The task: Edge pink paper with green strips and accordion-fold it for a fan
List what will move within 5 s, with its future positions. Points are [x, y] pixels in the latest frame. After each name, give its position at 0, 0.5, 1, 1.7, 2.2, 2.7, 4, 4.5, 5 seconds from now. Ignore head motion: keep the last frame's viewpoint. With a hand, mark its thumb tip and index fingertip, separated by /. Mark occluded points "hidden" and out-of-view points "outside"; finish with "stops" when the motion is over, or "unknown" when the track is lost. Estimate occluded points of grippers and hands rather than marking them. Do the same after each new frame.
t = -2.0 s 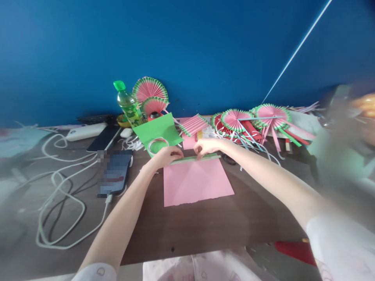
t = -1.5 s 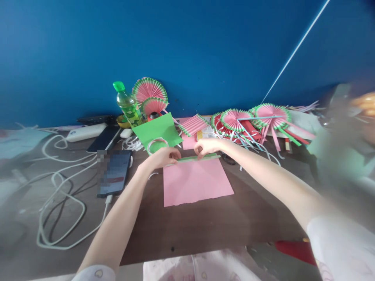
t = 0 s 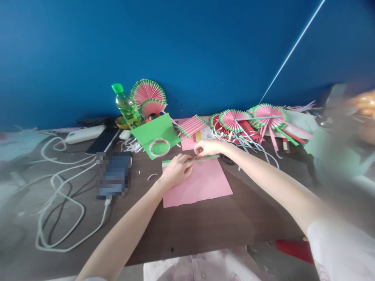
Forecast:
black-handled scissors: [226, 159] [226, 159] [225, 152] [237, 142] [237, 167] [230, 170] [241, 155] [235, 146] [236, 150]
right hand: [199, 159]/[200, 157] [229, 149]/[229, 148] [232, 157]/[224, 148] [236, 151]/[236, 144] [235, 167]/[234, 176] [222, 168]/[228, 176] [234, 157]/[240, 157] [238, 150]/[236, 144] [207, 151]/[206, 154]

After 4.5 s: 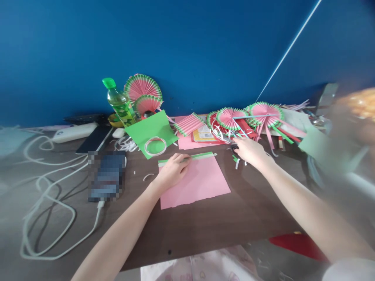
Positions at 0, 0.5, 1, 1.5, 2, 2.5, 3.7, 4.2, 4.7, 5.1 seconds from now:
white tape roll: [155, 146] [155, 146] [155, 146] [155, 146] [155, 146] [155, 146] [154, 142] [179, 129] [176, 131] [175, 131]
left hand: [187, 165]/[193, 161] [184, 164]/[193, 160] [180, 164]/[192, 158] [180, 165]/[192, 154] [181, 162]/[191, 154] [182, 163]/[190, 156] [158, 142]/[156, 144] [183, 137]/[181, 129] [184, 141]/[181, 132] [182, 140]/[183, 130]
right hand: [235, 148]/[232, 143] [204, 150]/[203, 153] [195, 158]/[195, 158] [195, 158]/[195, 158] [194, 158]/[194, 158] [192, 158]/[193, 158] [190, 143]/[185, 146] [186, 130]/[183, 126] [182, 137]/[178, 133] [180, 137]/[182, 129]

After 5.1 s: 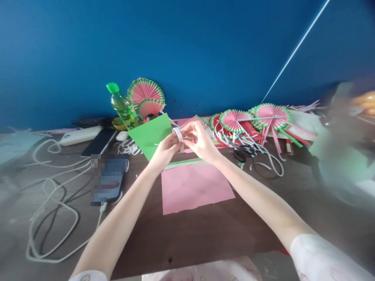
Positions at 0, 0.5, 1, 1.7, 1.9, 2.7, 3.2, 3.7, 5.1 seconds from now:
black-handled scissors: [238, 154] [238, 154] [238, 154] [238, 154] [238, 151] [248, 129] [205, 147] [203, 150] [206, 150]
white tape roll: [178, 135] [176, 135] [177, 135] [174, 139] [173, 139] [172, 139] [172, 146] [174, 152] [172, 149]
left hand: [184, 145]/[186, 134] [181, 139]/[181, 142] [184, 142]/[184, 142] [178, 142]/[175, 136] [176, 140]/[175, 134] [175, 141]/[175, 133] [176, 146]/[176, 141] [181, 153]/[183, 148] [180, 152]/[182, 146]
right hand: [183, 141]/[184, 133] [184, 139]/[182, 140] [184, 138]/[185, 140] [223, 136]/[221, 134] [240, 151]/[237, 144] [249, 136]/[252, 126] [217, 148]/[207, 148] [215, 151]/[204, 150] [221, 151]/[209, 151]

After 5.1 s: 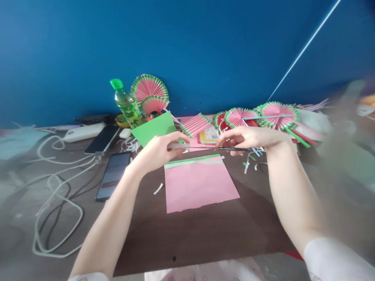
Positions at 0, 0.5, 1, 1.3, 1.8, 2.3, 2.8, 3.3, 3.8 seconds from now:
white tape roll: [178, 147] [177, 146] [179, 146] [179, 146] [179, 146] [179, 146] [179, 147] [183, 151] [187, 154]
left hand: [186, 150]/[187, 144] [184, 148]/[182, 143] [187, 149]/[186, 144] [186, 149]/[186, 144] [187, 149]/[187, 144] [187, 149]/[187, 144] [188, 149]/[187, 144] [189, 154]/[192, 147] [194, 158]/[197, 152]

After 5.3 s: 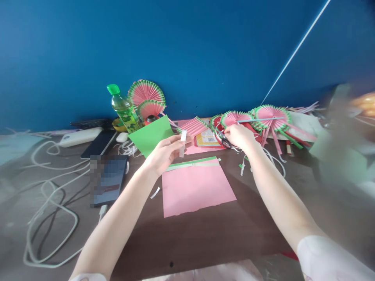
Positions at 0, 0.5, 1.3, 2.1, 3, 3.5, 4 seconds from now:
left hand: [186, 142]/[189, 137] [188, 143]/[187, 139] [184, 140]/[184, 145] [189, 144]/[187, 140] [186, 144]/[185, 137] [188, 147]/[187, 142] [188, 148]/[187, 141]
right hand: [225, 135]/[222, 138] [189, 141]/[179, 137] [188, 141]/[186, 146] [190, 141]/[189, 144] [188, 143]/[186, 145] [189, 146]/[190, 147] [188, 145]/[190, 144]

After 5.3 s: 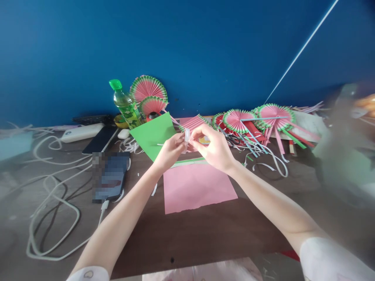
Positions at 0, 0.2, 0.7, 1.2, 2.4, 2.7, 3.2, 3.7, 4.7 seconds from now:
white tape roll: [186, 140] [185, 140] [181, 140] [179, 138] [189, 150] [188, 149] [166, 136] [163, 149] [161, 148]
short piece of white tape: hidden hidden hidden hidden [193, 137] [189, 140] [200, 137] [185, 148] [189, 150]
left hand: [189, 144]/[193, 137] [188, 143]/[188, 137] [183, 138]/[183, 134] [186, 141]/[183, 130] [185, 144]/[190, 144] [181, 141]/[187, 140] [165, 133]/[169, 129] [169, 153]/[170, 153] [169, 162]/[173, 162]
right hand: [192, 141]/[193, 142] [192, 141]/[193, 142] [190, 144]/[192, 147] [191, 145]/[192, 144] [200, 130]/[205, 130] [195, 140]/[201, 137] [207, 134]/[212, 131] [199, 132]/[204, 134] [197, 133]/[202, 134]

